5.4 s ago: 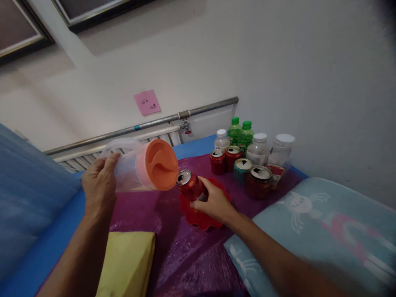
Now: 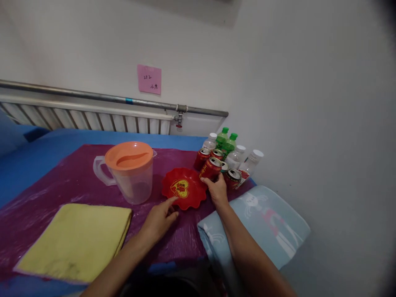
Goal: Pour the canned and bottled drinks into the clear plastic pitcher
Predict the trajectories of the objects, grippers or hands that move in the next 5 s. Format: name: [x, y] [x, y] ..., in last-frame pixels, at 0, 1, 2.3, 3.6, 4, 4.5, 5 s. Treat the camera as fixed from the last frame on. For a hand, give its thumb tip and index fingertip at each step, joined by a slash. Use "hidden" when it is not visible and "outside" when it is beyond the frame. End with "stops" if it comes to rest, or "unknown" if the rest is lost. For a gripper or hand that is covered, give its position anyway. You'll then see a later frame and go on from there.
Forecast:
left hand: [176, 211]/[179, 199] [159, 205]/[160, 204] [161, 207]/[160, 198] [134, 247]/[138, 247] [135, 248]/[138, 249] [134, 250]/[138, 249] [111, 249]/[108, 242]
right hand: [203, 176]/[210, 169] [198, 178]/[205, 170] [198, 181]/[201, 173] [199, 212]/[200, 205] stops

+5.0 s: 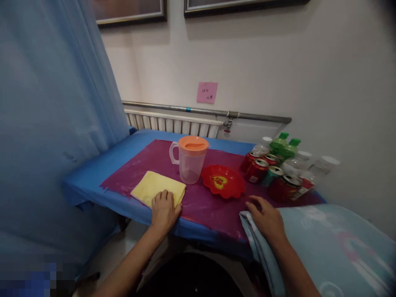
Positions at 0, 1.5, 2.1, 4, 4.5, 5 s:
folded yellow cloth: [158, 189] [188, 187] [152, 182] hidden [169, 168] [159, 184]
left hand: [177, 201]/[175, 196] [182, 186]/[181, 177] [150, 171]/[146, 172] unknown

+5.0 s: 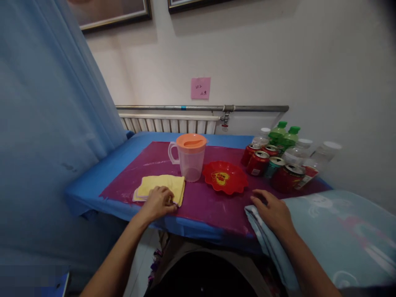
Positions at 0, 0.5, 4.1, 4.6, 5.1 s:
left hand: [173, 205]/[172, 199] [170, 196]/[169, 194] unknown

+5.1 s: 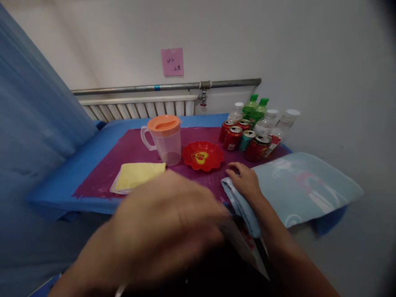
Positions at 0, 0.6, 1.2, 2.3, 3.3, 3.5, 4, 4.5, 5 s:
left hand: [155, 187]/[165, 191] [148, 184]/[149, 183] [156, 174]/[153, 169] [158, 178]/[154, 170] [157, 179]/[152, 171] [157, 179]/[152, 171] [155, 177]/[152, 171] [159, 159]/[136, 133] [125, 157]/[47, 113]
right hand: [227, 170]/[226, 166] [229, 169]/[226, 166] [229, 169]/[226, 166] [220, 158]/[218, 149] [217, 155]/[221, 148] [212, 168]/[211, 162] [209, 181]/[207, 178] [221, 154]/[245, 122] [237, 143]/[316, 79]

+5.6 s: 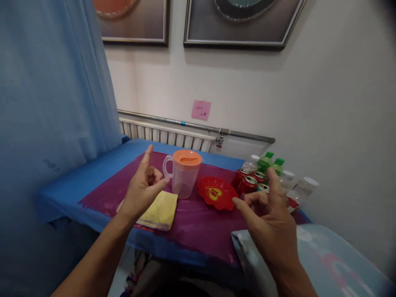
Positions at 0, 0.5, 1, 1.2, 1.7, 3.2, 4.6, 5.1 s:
orange pitcher lid: [187, 158] [187, 158] [182, 157] [181, 156] [180, 156] [298, 221] [273, 211] [273, 211]
red scalloped dish: [217, 194] [217, 194] [217, 194] [217, 194] [217, 194] [217, 194] [216, 189] [227, 157]
left hand: [169, 178]/[149, 147] [166, 152]/[167, 152] [166, 153]/[166, 164] [166, 153]/[166, 164] [166, 153]/[165, 164] [169, 155]/[168, 165] stops
right hand: [238, 196]/[269, 168] [204, 166]/[202, 161] [185, 157]/[177, 155] [186, 157]/[175, 156] [185, 157]/[176, 158] [298, 214]/[295, 214] [231, 198]/[233, 198] [241, 164]/[243, 164]

